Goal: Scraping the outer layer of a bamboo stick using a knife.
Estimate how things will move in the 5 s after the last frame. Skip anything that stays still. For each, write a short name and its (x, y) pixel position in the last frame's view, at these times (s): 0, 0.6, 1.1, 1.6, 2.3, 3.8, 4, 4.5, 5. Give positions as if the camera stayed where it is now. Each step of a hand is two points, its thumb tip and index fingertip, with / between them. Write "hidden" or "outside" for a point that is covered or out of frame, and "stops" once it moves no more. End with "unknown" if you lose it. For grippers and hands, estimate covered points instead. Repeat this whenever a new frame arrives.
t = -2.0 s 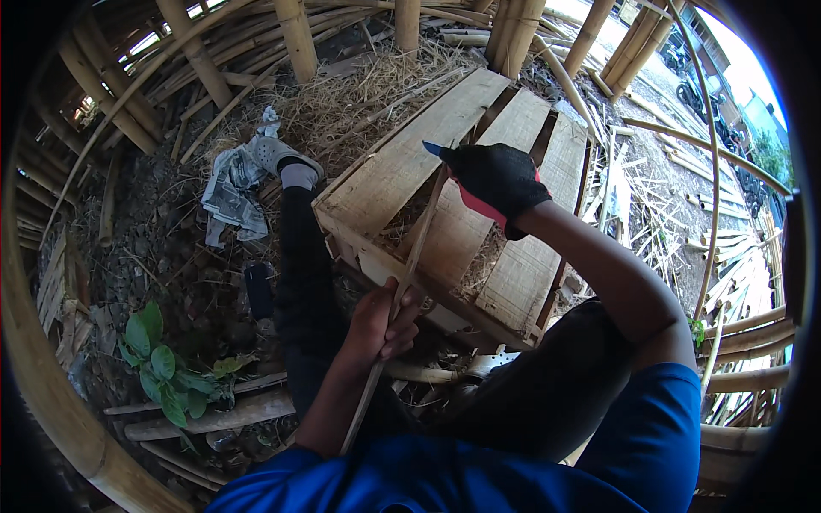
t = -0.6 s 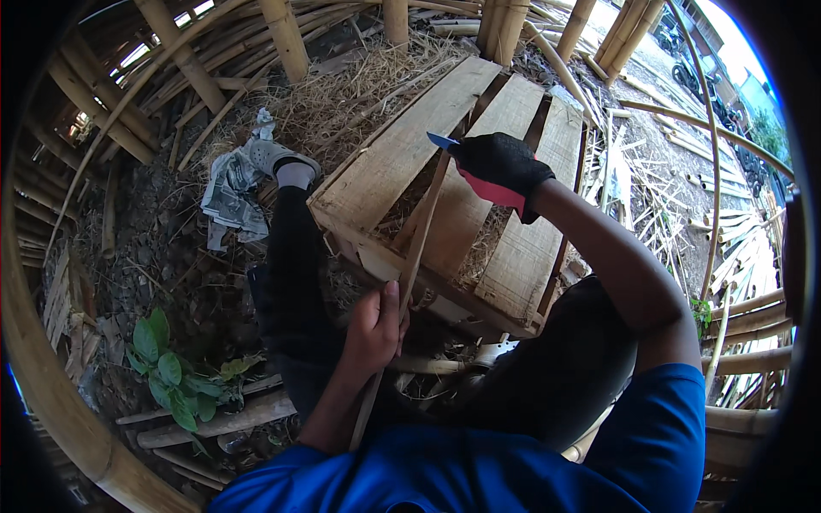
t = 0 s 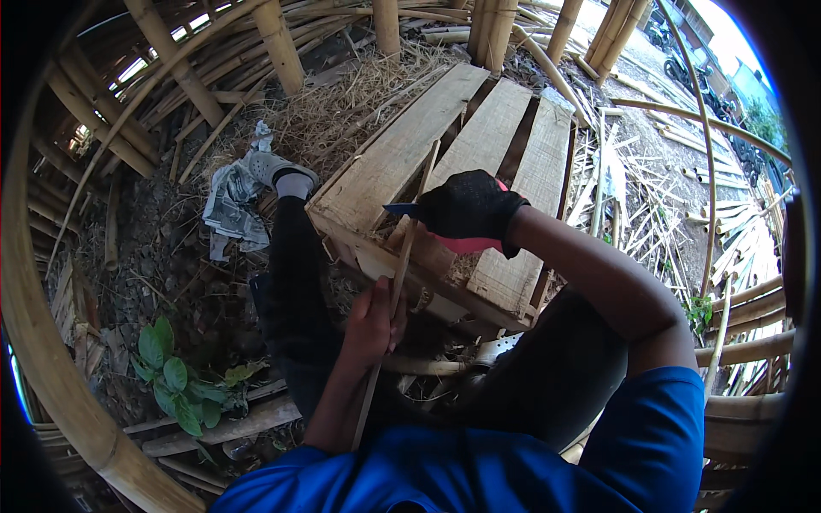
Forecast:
thin bamboo strip: (398, 285) (394, 277) (398, 276) (394, 281) (391, 279) (418, 276) (419, 280) stops
small knife: (412, 210) (407, 201) (431, 163) (415, 213) (424, 179) (457, 137) (456, 140) (455, 143) (438, 173)
left hand: (381, 274)/(403, 297) (381, 265)/(395, 288) (384, 268)/(402, 291) (379, 269)/(394, 295) (379, 265)/(390, 293) (409, 281)/(422, 302) stops
right hand: (429, 213)/(430, 210) (423, 210)/(419, 208) (434, 166)/(445, 167) (431, 211)/(429, 206) (439, 180)/(436, 177) (464, 144)/(462, 145) (465, 144)/(469, 153) (456, 142)/(469, 167) (436, 177)/(448, 187)

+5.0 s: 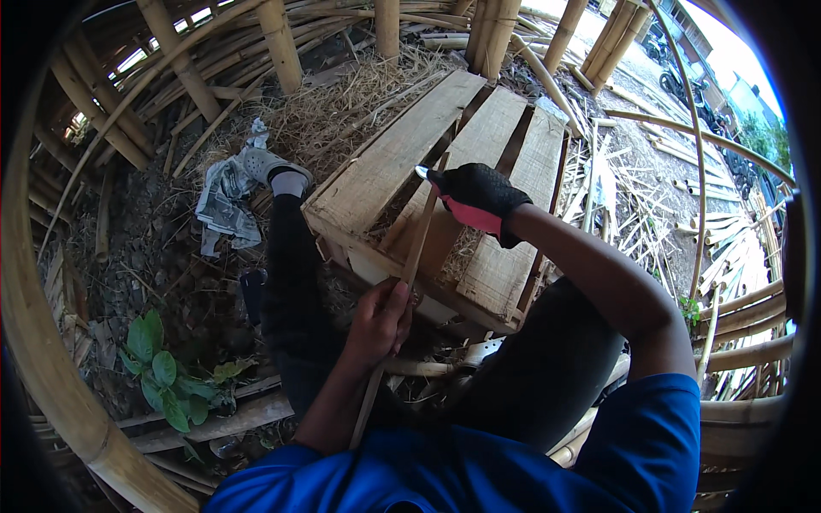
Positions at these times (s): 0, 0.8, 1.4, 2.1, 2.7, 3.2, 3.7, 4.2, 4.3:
small knife: (432, 177) (442, 147) (437, 164) (416, 178) (408, 225) (419, 204) (428, 187) (462, 147) (449, 193)
left hand: (403, 281)/(410, 302) (382, 273)/(400, 304) (383, 276)/(402, 305) (376, 275)/(396, 305) (379, 277)/(399, 306) (389, 280)/(409, 305) (388, 268)/(409, 293) (392, 272)/(409, 300) (392, 274)/(410, 302)
right hand: (430, 181)/(441, 191) (440, 152)/(453, 171) (442, 174)/(451, 189) (421, 179)/(433, 195) (431, 224)/(424, 224) (432, 217)/(429, 218) (443, 193)/(444, 194) (469, 167)/(475, 170) (461, 189)/(468, 191)

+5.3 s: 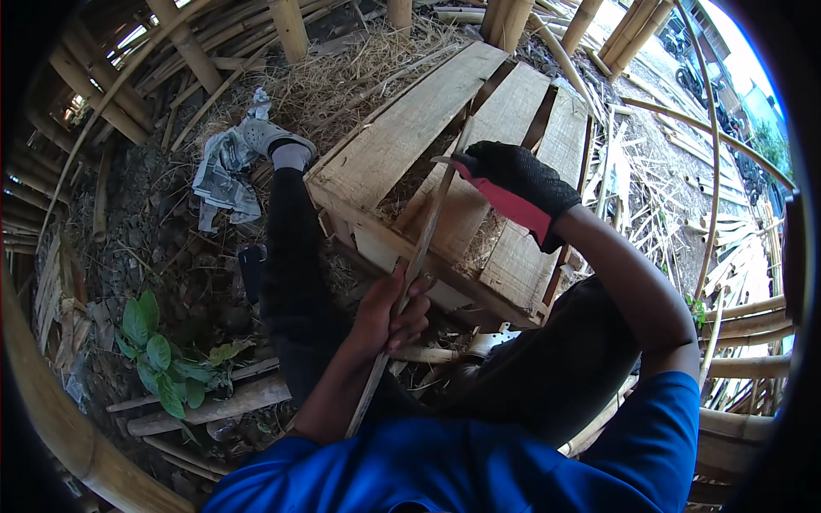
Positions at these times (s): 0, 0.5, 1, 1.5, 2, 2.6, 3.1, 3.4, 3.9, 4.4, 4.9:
thin bamboo strip: (416, 265) (415, 264) (421, 270) (437, 274) (422, 268) stops
small knife: (453, 162) (437, 196) (445, 203) (491, 132) (503, 122) (519, 109) (515, 119) (514, 125) (496, 128) (502, 111) (471, 122)
left hand: (395, 260)/(415, 292) (395, 261)/(415, 293) (413, 276)/(420, 296) (424, 285)/(430, 308) (408, 272)/(419, 305) (411, 273)/(421, 303) (434, 294)/(423, 302) (435, 295)/(422, 302) (434, 295)/(422, 301) (436, 295)/(423, 299) (408, 275)/(425, 297)
right hand: (459, 155)/(469, 167) (454, 203)/(456, 211) (455, 201)/(464, 217) (495, 126)/(501, 147) (498, 125)/(501, 150) (503, 117)/(498, 125) (496, 128)/(480, 117) (503, 136)/(497, 139) (484, 140)/(497, 150) (492, 128)/(502, 146) (491, 134)/(483, 140)

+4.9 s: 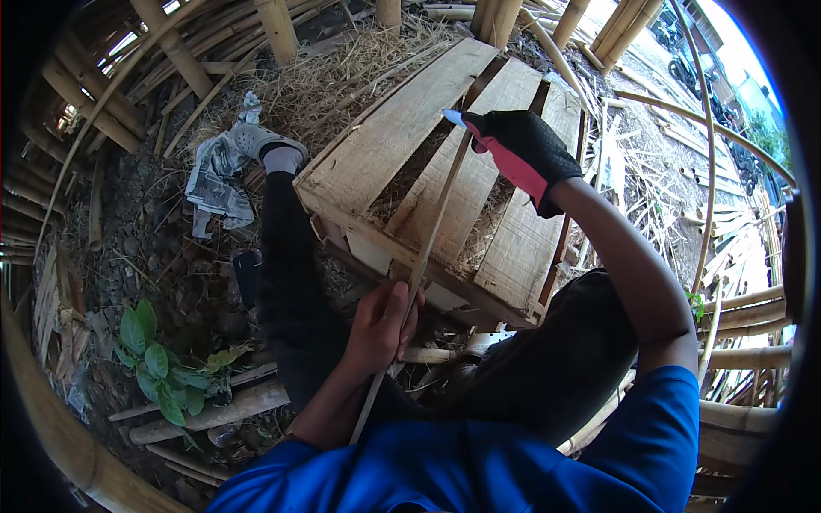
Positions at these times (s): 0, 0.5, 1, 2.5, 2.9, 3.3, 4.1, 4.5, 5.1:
thin bamboo strip: (417, 276) (416, 278) (411, 278) (405, 275) (405, 251) (389, 257) (409, 266) (406, 259) (406, 256)
small knife: (462, 121) (458, 125) (420, 211) (412, 190) (429, 102) (464, 70) (457, 97) (423, 146) (414, 162)
left hand: (401, 279)/(419, 301) (406, 280)/(419, 302) (394, 277)/(417, 298) (389, 267)/(414, 291) (379, 294)/(396, 330) (373, 267)/(393, 298) (392, 284)/(402, 323) (382, 282)/(401, 321) (383, 287)/(400, 324)
right hand: (482, 132)/(475, 138) (475, 139)/(482, 154) (447, 212)/(422, 206) (425, 199)/(422, 185) (451, 119)/(432, 105) (482, 89)/(468, 84) (461, 102)/(471, 119) (443, 154)/(439, 158) (426, 160)/(431, 164)

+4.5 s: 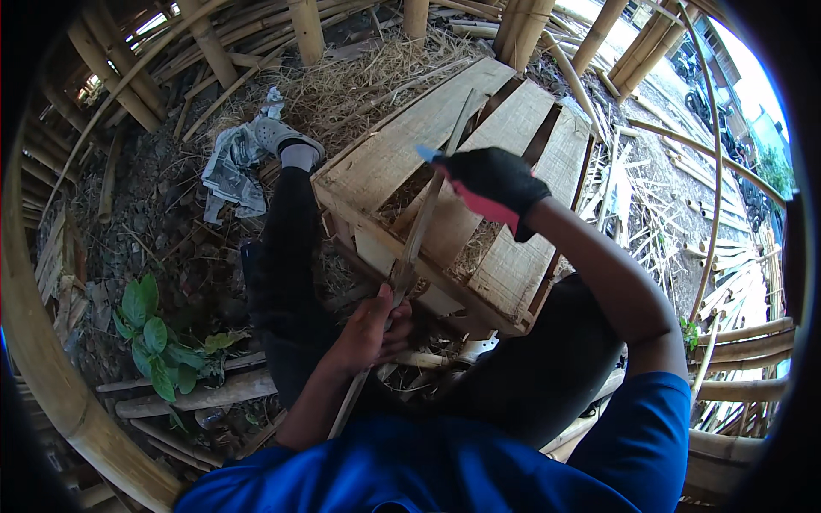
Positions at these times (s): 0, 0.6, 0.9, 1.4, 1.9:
small knife: (434, 156) (423, 170) (433, 168) (447, 138) (445, 145)
right hand: (451, 166)/(447, 169) (434, 169)/(439, 174) (441, 170)/(440, 173) (449, 145)/(451, 152) (437, 148)/(448, 165)

